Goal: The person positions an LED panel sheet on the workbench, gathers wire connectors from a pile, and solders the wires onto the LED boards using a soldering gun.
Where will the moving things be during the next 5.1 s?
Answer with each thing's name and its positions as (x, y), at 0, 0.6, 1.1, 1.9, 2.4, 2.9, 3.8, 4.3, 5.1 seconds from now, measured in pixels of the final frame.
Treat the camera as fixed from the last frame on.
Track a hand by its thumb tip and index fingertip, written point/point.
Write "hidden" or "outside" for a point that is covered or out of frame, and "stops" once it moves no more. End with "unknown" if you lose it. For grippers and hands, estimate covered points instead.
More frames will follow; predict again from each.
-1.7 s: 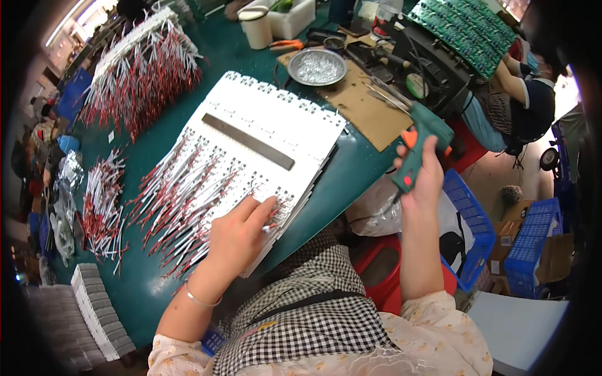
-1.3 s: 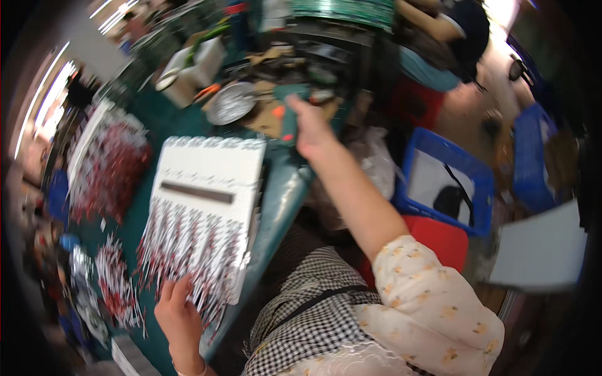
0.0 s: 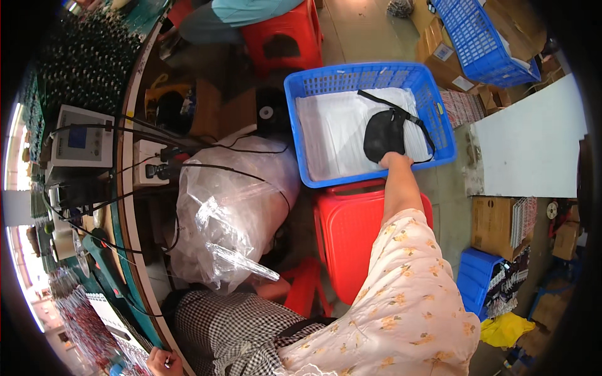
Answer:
black pouch with strap: (384, 136) (399, 96) (469, 72) (389, 267) (368, 257) (354, 268) hidden hidden hidden
flat dark metal bar: (119, 333) (119, 333) (119, 333) (119, 333) (119, 333) (119, 333) (119, 333) (113, 321) (109, 321)
red and white wire connector: (167, 362) (170, 349) (179, 339) (179, 339) (183, 366) outside outside outside hidden
left hand: (172, 353)/(171, 358) (170, 347)/(169, 350) (176, 341)/(175, 342) (175, 341)/(175, 339) (185, 364)/(179, 364) outside outside outside outside
right hand: (381, 165)/(388, 162) (436, 91)/(434, 87) (556, 136)/(544, 105) (419, 291)/(415, 279) (378, 235)/(392, 235) (350, 278)/(353, 244) (123, 338)/(116, 331) (124, 320)/(118, 310) (120, 320)/(118, 310)

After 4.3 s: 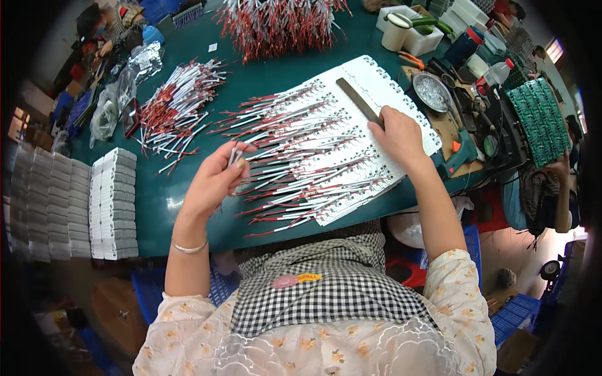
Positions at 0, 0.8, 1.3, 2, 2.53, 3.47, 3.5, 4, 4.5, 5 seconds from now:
stack of white LED panel sheets with wires: (350, 141) (350, 141) (350, 141) (350, 141) (337, 135) (345, 133) (346, 132) (381, 116) (365, 120) (323, 157)
flat dark metal bar: (362, 103) (379, 108) (395, 64) (381, 60) (388, 72) stops
left hand: (245, 159)/(253, 151) (228, 129)/(231, 125) (185, 126)/(182, 111) (355, 235)/(376, 188) (361, 221)/(377, 189) (362, 214)/(375, 186) (364, 213)/(377, 186) (366, 215)/(378, 202) (315, 184)/(278, 137) (271, 172)/(265, 144)
right hand: (372, 127)/(385, 123) (396, 137)/(406, 138) (402, 80)/(412, 80) (390, 79)/(396, 76) (314, 97)/(321, 84) (322, 107)/(322, 84) (325, 106)/(326, 84) (372, 82)/(372, 56) (427, 69)/(423, 74) (367, 129)/(371, 136)

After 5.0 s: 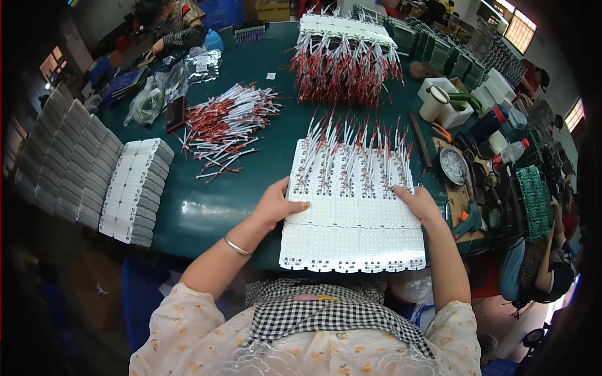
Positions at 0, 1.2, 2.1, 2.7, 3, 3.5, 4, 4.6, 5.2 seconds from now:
stack of white LED panel sheets with wires: (353, 205) (342, 206) (343, 210) (348, 209) (340, 203) (340, 207) (342, 210) (346, 208) (340, 204)
left hand: (307, 208)/(305, 181) (268, 218)/(257, 204) (280, 234)/(271, 220) (284, 226)/(276, 215) (280, 209)/(271, 200) (279, 217)/(271, 204) (276, 227)/(268, 212) (275, 230)/(268, 204) (275, 225)/(268, 200)
right hand: (395, 188)/(395, 195) (407, 231)/(416, 223) (399, 243)/(408, 238) (403, 247)/(414, 237) (399, 225)/(409, 218) (399, 231)/(408, 223) (404, 234)/(414, 229) (407, 233)/(413, 237) (397, 227)/(407, 230)

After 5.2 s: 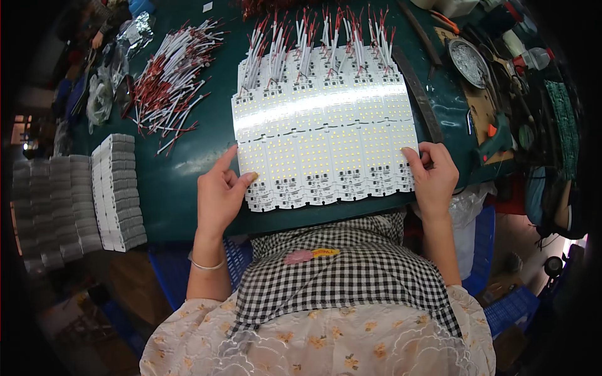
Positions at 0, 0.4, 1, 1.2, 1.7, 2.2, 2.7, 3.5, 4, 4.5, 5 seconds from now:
stack of white LED panel sheets with wires: (325, 130) (325, 128) (322, 127) (318, 121) (321, 124) (316, 123) (328, 115) (331, 120) (327, 125) (325, 127) (322, 117)
left hand: (250, 176)/(235, 149) (247, 184)/(232, 158) (242, 186)/(229, 155) (238, 169)/(226, 142) (245, 176)/(236, 152) (227, 176)/(223, 159) (234, 158)/(227, 139) (244, 159)/(236, 142) (247, 173)/(237, 155) (244, 178)/(235, 161) (248, 170)/(241, 147)
right hand: (407, 150)/(421, 152) (406, 151)/(421, 163) (424, 141)/(429, 154) (419, 131)/(423, 144) (413, 136)/(419, 149) (390, 136)/(395, 145) (399, 124)/(407, 133) (403, 126)/(415, 135) (406, 137)/(417, 142) (415, 141)/(420, 149) (413, 127)/(422, 147)

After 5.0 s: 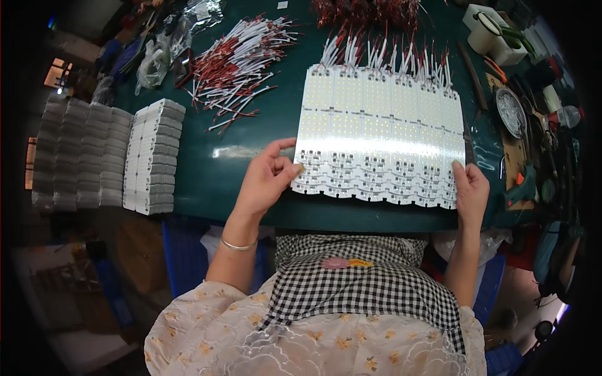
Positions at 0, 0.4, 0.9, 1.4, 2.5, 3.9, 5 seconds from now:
stack of white LED panel sheets with wires: (379, 134) (378, 132) (382, 133) (386, 134) (383, 125) (380, 104) (386, 107)
left hand: (301, 166)/(298, 144) (300, 158)/(298, 134) (300, 157)/(295, 134) (301, 158)/(293, 134) (302, 150)/(296, 122) (305, 131)/(303, 112) (302, 146)/(290, 121)
right hand: (454, 161)/(458, 182) (446, 154)/(457, 173) (446, 153)/(459, 172) (454, 157)/(459, 172) (447, 154)/(455, 166) (448, 129)/(452, 142) (455, 156)/(453, 163)

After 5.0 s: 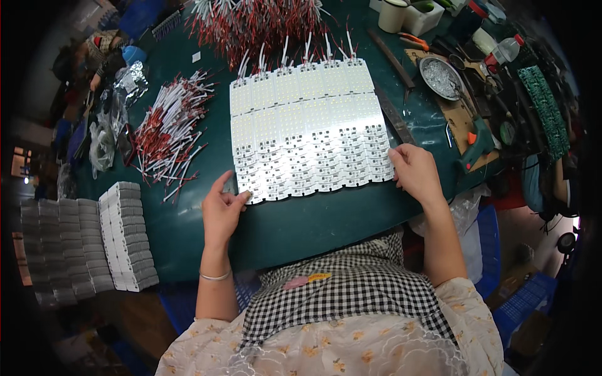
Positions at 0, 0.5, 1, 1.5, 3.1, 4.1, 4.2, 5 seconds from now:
stack of white LED panel sheets with wires: (309, 130) (303, 128) (301, 121) (302, 123) (300, 116) (302, 133) (304, 145) (302, 135)
left hand: (246, 193)/(229, 173) (244, 187)/(239, 171) (249, 174)/(240, 159) (244, 183)/(232, 166) (246, 166)/(228, 149) (240, 183)/(234, 168) (241, 197)/(231, 181) (247, 181)/(233, 167)
right hand: (393, 148)/(395, 154) (382, 120)/(391, 134) (373, 113)/(388, 127) (371, 126)/(384, 133) (372, 121)/(385, 128) (364, 150)/(377, 150) (368, 164)/(378, 163) (370, 132)/(384, 143)

